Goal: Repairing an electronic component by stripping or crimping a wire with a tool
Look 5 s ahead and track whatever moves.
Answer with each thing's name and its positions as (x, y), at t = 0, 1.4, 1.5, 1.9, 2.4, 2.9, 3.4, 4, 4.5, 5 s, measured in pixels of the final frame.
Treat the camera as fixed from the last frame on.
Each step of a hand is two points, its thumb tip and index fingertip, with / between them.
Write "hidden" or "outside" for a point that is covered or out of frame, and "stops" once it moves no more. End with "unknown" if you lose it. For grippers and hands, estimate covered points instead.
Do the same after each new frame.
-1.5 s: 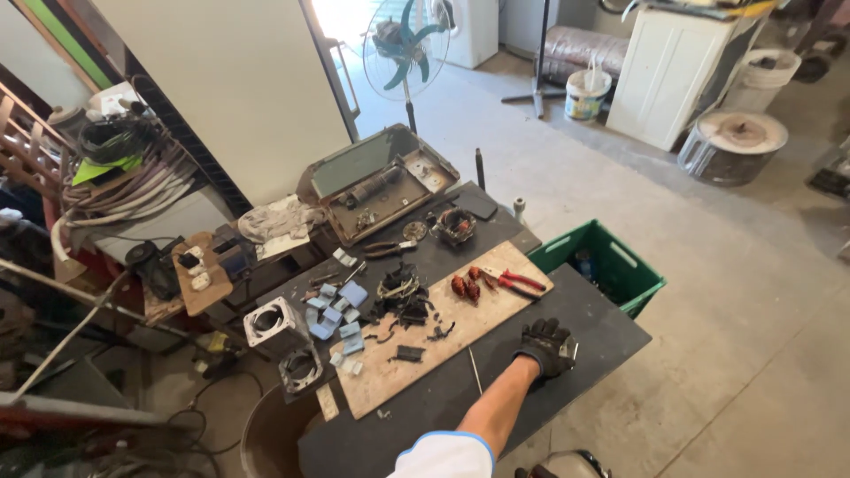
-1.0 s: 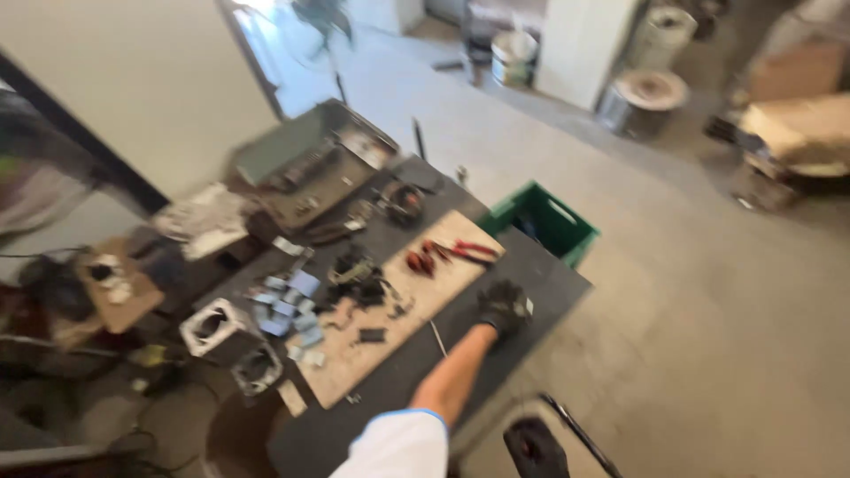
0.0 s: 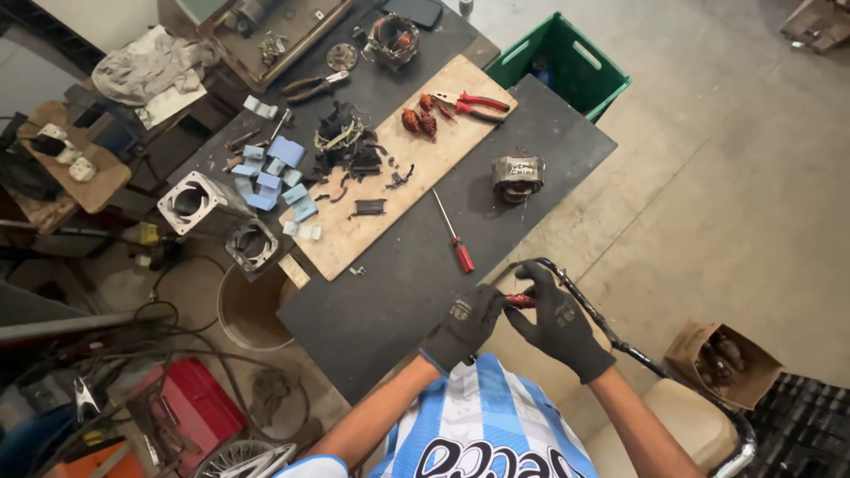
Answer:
small wound bundle of copper wire: (518, 301) (519, 268) (522, 264) (516, 246) (562, 242) (534, 227) (522, 219) (498, 223) (496, 221) (514, 243)
left hand: (507, 299)/(500, 300) (508, 261)/(500, 276) (513, 262)/(502, 277) (514, 236)/(510, 248) (476, 257)/(471, 276) (453, 261)/(457, 280) (485, 258)/(484, 269) (481, 260)/(482, 276) (512, 174)/(520, 146) (486, 193)/(488, 175)
right hand: (509, 312)/(519, 265) (518, 269)/(524, 261) (522, 264)/(527, 271) (505, 268)/(517, 248) (551, 238)/(549, 245) (528, 224)/(531, 229) (514, 217)/(521, 221) (492, 229)/(499, 223) (487, 224)/(496, 218) (507, 245)/(510, 234)

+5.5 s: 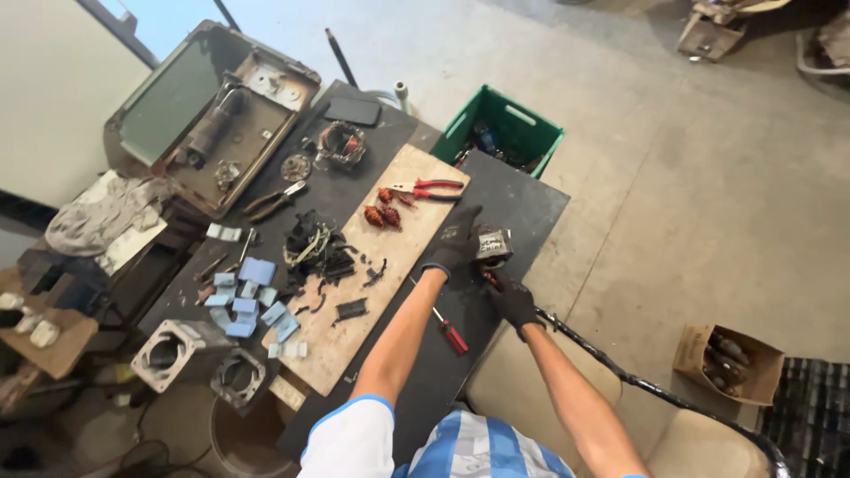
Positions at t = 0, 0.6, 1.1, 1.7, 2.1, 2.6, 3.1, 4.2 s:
small wound bundle of copper wire: (490, 278) (523, 351) (560, 362) (529, 289) (517, 263) (504, 276) (530, 326) (525, 289)
left hand: (482, 221)/(479, 204) (461, 250)/(454, 225) (503, 311)/(511, 306) (490, 317)/(488, 311) (465, 245)/(464, 235) (461, 243)/(465, 228) (451, 253)/(446, 238) (503, 309)/(493, 324)
right hand: (486, 283)/(490, 277) (514, 350)/(519, 357) (554, 358)/(555, 355) (514, 286)/(513, 295) (503, 266)/(501, 272) (489, 277)/(489, 288) (513, 331)/(527, 337) (509, 289)/(512, 293)

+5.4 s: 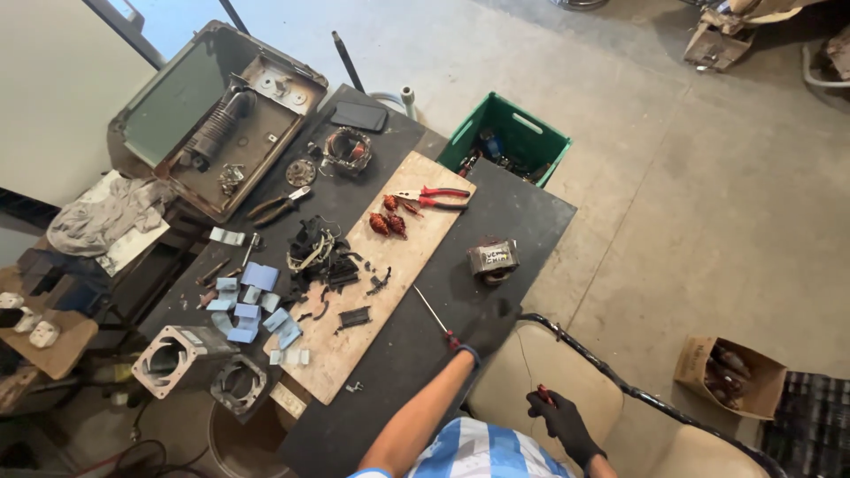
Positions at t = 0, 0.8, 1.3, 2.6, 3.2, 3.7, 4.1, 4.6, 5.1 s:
small wound bundle of copper wire: (545, 394) (534, 307) (518, 278) (539, 365) (638, 403) (719, 473) outside outside outside
left hand: (520, 308)/(512, 310) (499, 325)/(487, 322) (493, 255)/(488, 227) (458, 265)/(459, 269) (513, 329)/(518, 334) (582, 464)/(569, 444) outside outside outside
right hand: (531, 395)/(529, 402) (520, 306)/(515, 308) (515, 274)/(505, 283) (531, 365)/(530, 374) (627, 395)/(612, 400) (697, 462)/(691, 471) outside outside outside

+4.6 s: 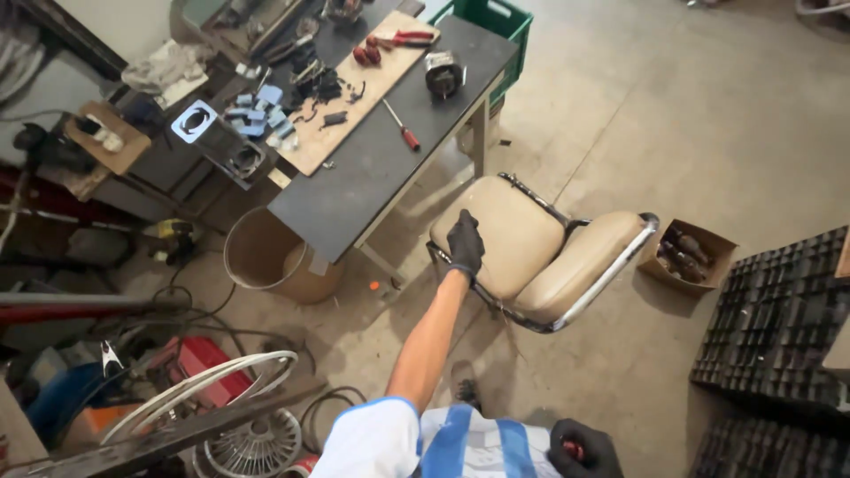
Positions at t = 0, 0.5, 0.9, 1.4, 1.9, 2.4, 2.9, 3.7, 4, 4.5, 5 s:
small wound bundle of copper wire: (572, 449) outside (697, 421) (623, 393) (595, 438) (569, 429) (502, 411) (433, 360) (414, 332) (428, 307) (441, 276)
left hand: (462, 211)/(477, 224) (525, 234)/(533, 249) (508, 235)/(509, 233) (640, 412)/(620, 356) (614, 450)/(603, 432) (572, 445)/(572, 419) (500, 414)/(505, 405) (423, 366)/(428, 364) (411, 342)/(414, 347) (409, 303)/(417, 313) (434, 269)/(440, 279)
right hand: (546, 446)/(559, 455) (631, 469)/outside (675, 407)/(674, 433) (670, 425)/(665, 348) (612, 462)/(593, 417) (583, 416)/(587, 451) (518, 404)/(517, 434) (463, 359)/(447, 382) (433, 350)/(434, 347) (453, 323)/(455, 316) (469, 293)/(463, 312)

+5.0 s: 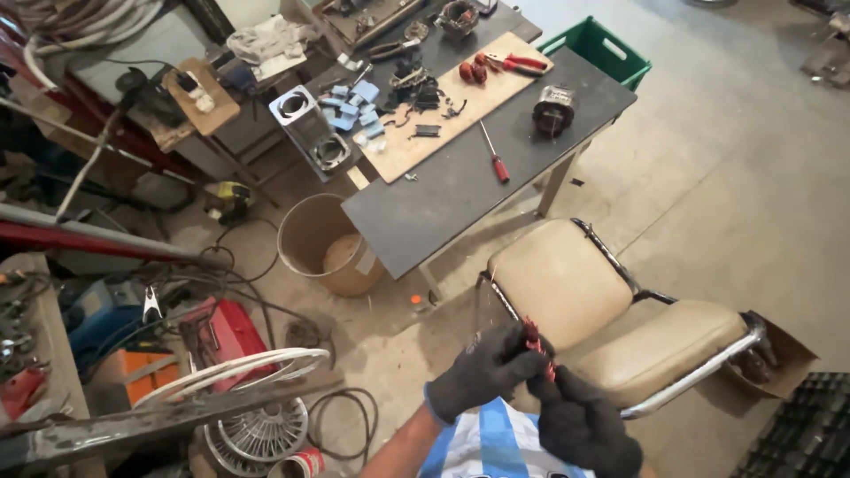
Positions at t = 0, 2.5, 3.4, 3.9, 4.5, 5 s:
small wound bundle of copper wire: (538, 348) (554, 284) (518, 224) (505, 219) (514, 209) (558, 187)
left hand: (546, 350)/(546, 358) (555, 280)/(557, 289) (521, 217)/(523, 229) (507, 213)/(511, 221) (512, 195)/(519, 201) (566, 176)/(568, 193)
right hand: (558, 368)/(548, 387) (573, 296)/(560, 315) (526, 248)/(522, 247) (504, 258)/(509, 240) (521, 234)/(517, 227) (560, 215)/(562, 205)

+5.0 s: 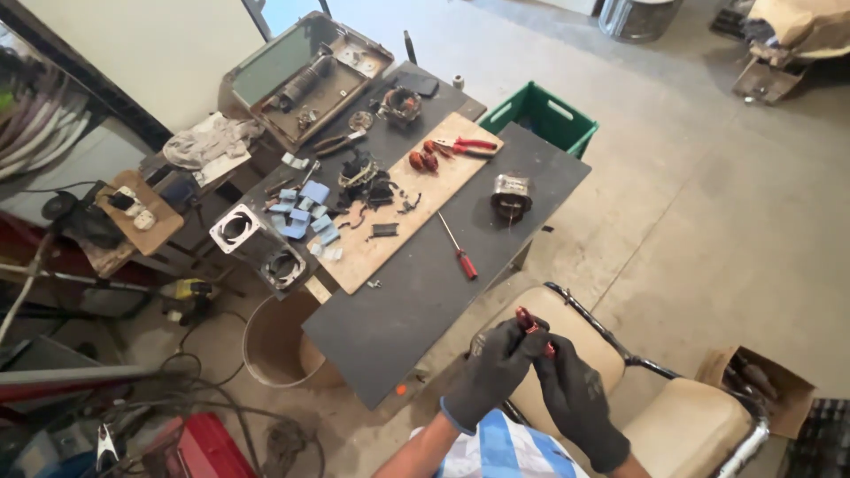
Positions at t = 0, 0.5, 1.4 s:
small wound bundle of copper wire: (535, 332) (546, 328) (530, 288)
left hand: (542, 333)/(547, 347) (552, 326)/(557, 330) (533, 289)/(540, 291)
right hand: (542, 358)/(542, 344) (560, 348)/(554, 342) (542, 303)/(549, 318)

